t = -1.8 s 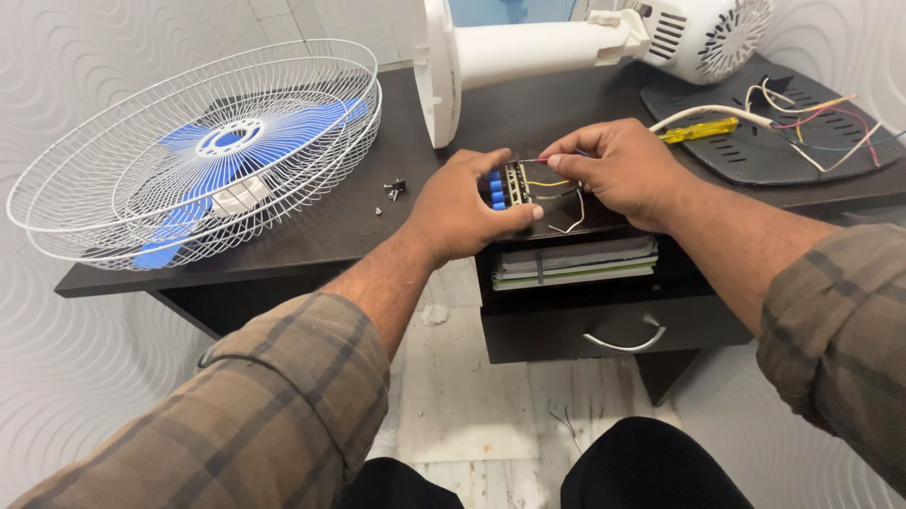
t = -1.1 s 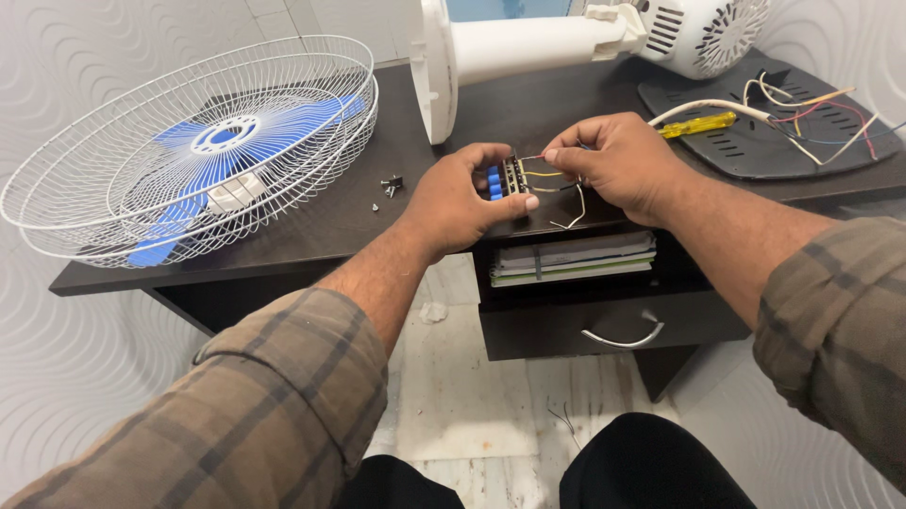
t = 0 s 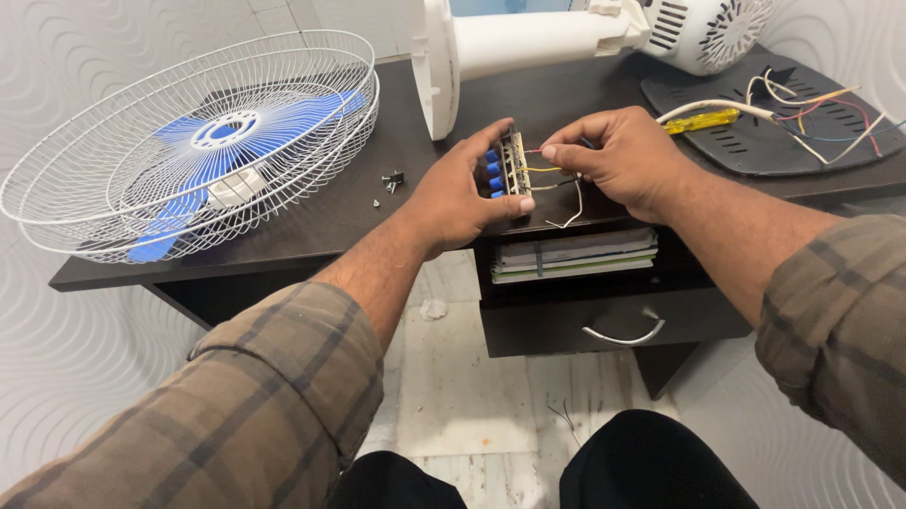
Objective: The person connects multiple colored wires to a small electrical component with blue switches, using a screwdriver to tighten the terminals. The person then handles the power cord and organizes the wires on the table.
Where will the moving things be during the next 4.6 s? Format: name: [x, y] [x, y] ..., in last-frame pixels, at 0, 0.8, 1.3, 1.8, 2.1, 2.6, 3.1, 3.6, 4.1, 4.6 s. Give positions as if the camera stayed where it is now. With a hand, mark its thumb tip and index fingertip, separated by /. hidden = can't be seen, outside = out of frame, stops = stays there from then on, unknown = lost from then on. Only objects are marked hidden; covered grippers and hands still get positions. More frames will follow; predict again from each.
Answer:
switch block with blue buttons: [508, 170] [512, 175] [515, 180] [522, 193] stops
left hand: [529, 214]/[509, 121] [537, 216]/[516, 127] [542, 205]/[510, 147] [528, 178]/[527, 176] [511, 176]/[523, 175] [521, 180]/[522, 177] [519, 169]/[520, 172] [517, 170]/[511, 163] [516, 170]/[512, 162] [521, 177]/[521, 166]
right hand: [548, 158]/[546, 157] [545, 161]/[543, 163] [543, 164]/[540, 164] [541, 166]/[540, 166] [539, 168]/[538, 170] stops

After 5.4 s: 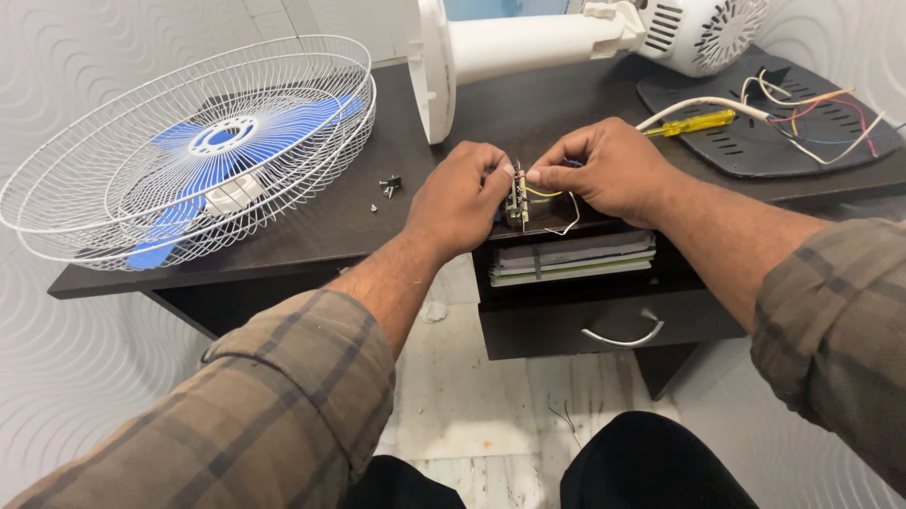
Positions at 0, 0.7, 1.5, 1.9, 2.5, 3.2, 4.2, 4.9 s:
left hand: [507, 167]/[505, 174] [503, 182]/[505, 164] [480, 146]/[482, 156] [480, 158]/[472, 156] [511, 177]/[505, 181] [508, 177]/[506, 179] [525, 176]/[521, 164] [544, 221]/[520, 150]

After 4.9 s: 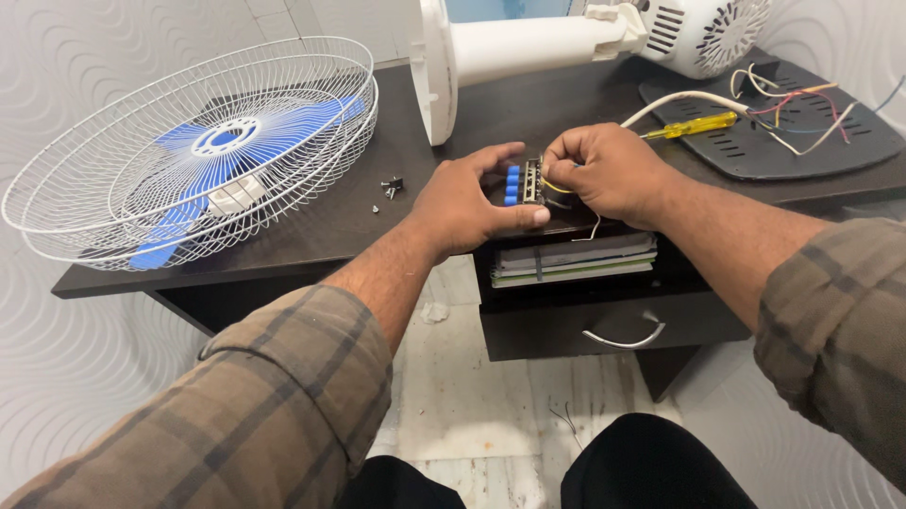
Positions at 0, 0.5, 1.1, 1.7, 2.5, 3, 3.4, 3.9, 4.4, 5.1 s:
switch block with blue buttons: [527, 185] [533, 184] [527, 180] [527, 181] [502, 177] [502, 178] [503, 180] [503, 177] [501, 176] [510, 175]
white cable with colored wires: [655, 103] [647, 98] [662, 99] [656, 101] [686, 105] [668, 102] [665, 101] [665, 98] [672, 104] [671, 108]
left hand: [545, 220]/[521, 149] [530, 218]/[522, 160] [522, 204]/[515, 157] [522, 206]/[516, 156] [501, 196]/[497, 154] [503, 185]/[504, 159] [514, 175]/[510, 174] [506, 165]/[497, 165] [527, 205]/[500, 142] [530, 210]/[513, 146]
right hand: [548, 168]/[550, 179] [551, 166]/[550, 176] [548, 167]/[544, 163] [550, 169]/[549, 175] [576, 136]/[583, 130] [552, 167]/[547, 157] [545, 171]/[539, 167] [545, 162]/[543, 162] [561, 141]/[552, 146] [554, 160]/[549, 162]

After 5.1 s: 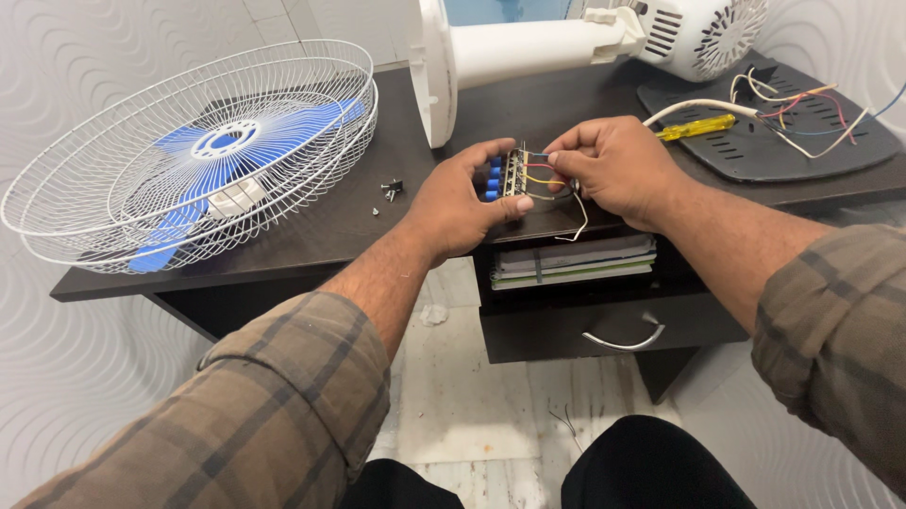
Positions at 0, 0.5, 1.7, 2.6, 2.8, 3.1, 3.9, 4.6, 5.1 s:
switch block with blue buttons: [508, 175] [507, 174] [508, 188] [506, 192] [507, 193] [503, 193] [494, 195] [503, 200] [494, 188]
white cable with colored wires: [670, 107] [666, 107] [665, 107] [662, 109] [660, 107] [656, 104] [646, 103] [652, 112] [663, 110]
left hand: [529, 210]/[512, 146] [530, 208]/[512, 147] [506, 169]/[502, 172] [509, 164]/[502, 174] [505, 162]/[501, 172] [503, 154]/[502, 170] [485, 141]/[493, 174] [510, 170]/[508, 176] [514, 213]/[479, 144]
right hand: [553, 160]/[547, 161] [552, 159]/[547, 163] [538, 172]/[534, 170] [534, 173]/[528, 172] [529, 177]/[529, 177] [524, 164]/[528, 172] [518, 174]/[521, 182] [521, 175]/[522, 183] [548, 148]/[544, 152]

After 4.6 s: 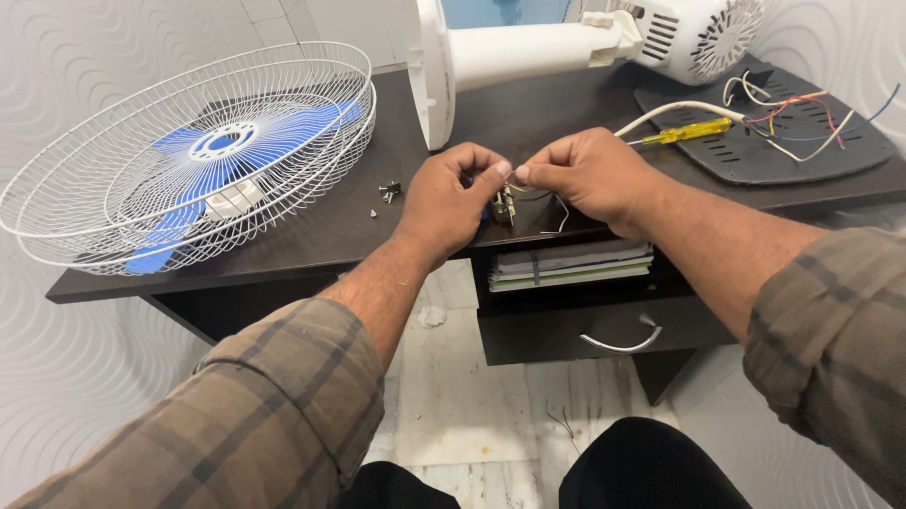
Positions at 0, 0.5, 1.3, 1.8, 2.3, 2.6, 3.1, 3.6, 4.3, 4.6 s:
switch block with blue buttons: [503, 201] [494, 188] [501, 178] [507, 177] [507, 176] [501, 183] [498, 199] stops
left hand: [510, 171]/[508, 176] [514, 214]/[479, 145] [512, 221]/[511, 145] [514, 222]/[513, 144] [516, 222]/[514, 144] [521, 214]/[504, 149] [509, 180]/[506, 173] [496, 170]/[492, 182] [498, 173]/[498, 165] [495, 172]/[498, 174]
right hand: [521, 175]/[522, 183] [548, 148]/[543, 153] [538, 157]/[536, 161] [537, 160]/[536, 166] [535, 161]/[534, 165] [534, 160]/[532, 163] [526, 178]/[522, 178] [520, 184]/[520, 184] [527, 170]/[527, 178] [526, 173]/[521, 182]

